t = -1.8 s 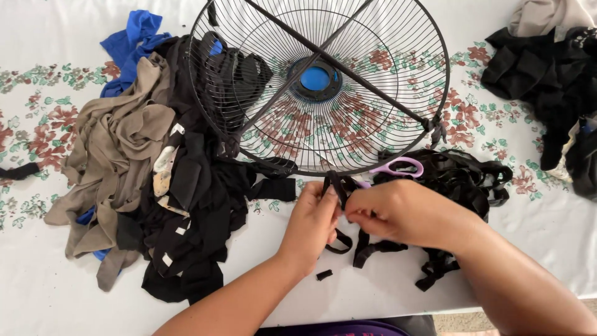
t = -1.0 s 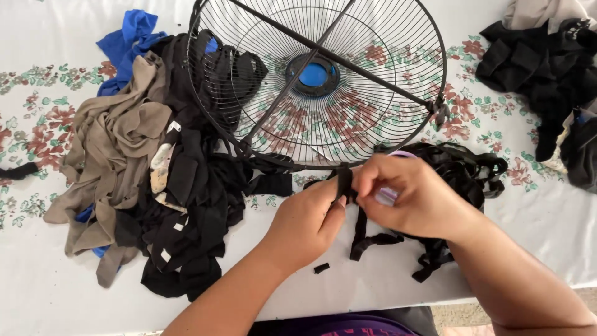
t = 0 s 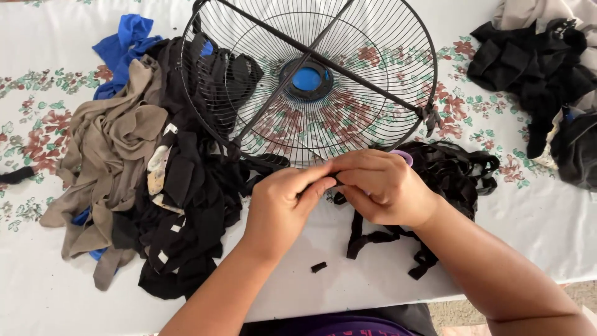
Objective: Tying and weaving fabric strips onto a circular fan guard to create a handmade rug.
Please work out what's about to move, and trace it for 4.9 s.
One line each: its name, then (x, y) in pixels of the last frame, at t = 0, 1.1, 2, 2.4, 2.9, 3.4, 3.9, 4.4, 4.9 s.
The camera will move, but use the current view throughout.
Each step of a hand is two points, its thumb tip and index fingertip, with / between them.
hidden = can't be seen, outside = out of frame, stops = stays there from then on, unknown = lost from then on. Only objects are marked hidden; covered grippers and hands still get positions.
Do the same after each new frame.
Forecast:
long black fabric strip: (334, 177) (337, 178) (240, 164) (251, 136) (301, 117) (286, 90) (331, 128) (325, 129) (307, 117)
left hand: (331, 182)/(325, 166) (339, 205)/(333, 210) (224, 164)/(267, 191) (217, 143)/(248, 161) (255, 150)/(283, 141) (256, 143)/(276, 128) (349, 225)/(333, 227) (330, 235)/(327, 221) (314, 170)/(314, 146)
right hand: (346, 186)/(342, 179) (339, 151)/(343, 145) (332, 213)/(317, 202) (405, 143)/(388, 132) (343, 168)/(321, 143) (382, 143)/(376, 120) (359, 162)/(340, 140) (330, 195)/(338, 203) (330, 221)/(339, 227)

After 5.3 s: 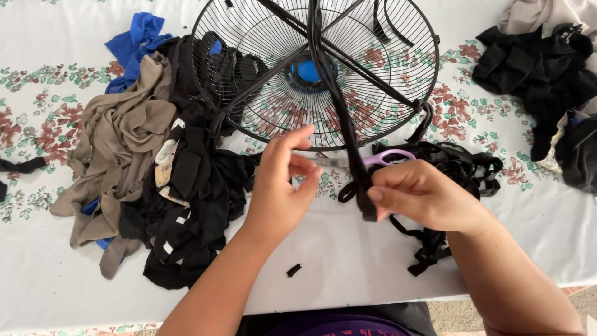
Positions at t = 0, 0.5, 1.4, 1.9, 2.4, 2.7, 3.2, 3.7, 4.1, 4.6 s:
long black fabric strip: (341, 112) (329, 120) (306, 112) (305, 104) (300, 103) (298, 100) (298, 103) (297, 104) (299, 104) (301, 108)
lilac-handled scissors: (364, 165) (364, 165) (369, 169) (370, 174) (376, 198) (379, 169) (359, 174) (359, 176) (354, 178) (347, 182)
left hand: (323, 173)/(308, 126) (354, 216)/(341, 207) (300, 185)/(298, 185) (238, 138)/(252, 121) (273, 140)/(270, 120) (281, 143)/(282, 129) (260, 134)/(265, 120) (282, 144)/(273, 115) (295, 155)/(294, 137) (307, 164)/(309, 146)
right hand: (372, 195)/(376, 212) (383, 167)/(374, 175) (386, 171)/(388, 159) (391, 176)/(386, 164) (396, 181)/(389, 171) (408, 189)/(371, 171) (388, 188)/(369, 179) (386, 200)/(367, 184) (382, 204)/(359, 186) (382, 218)/(354, 195)

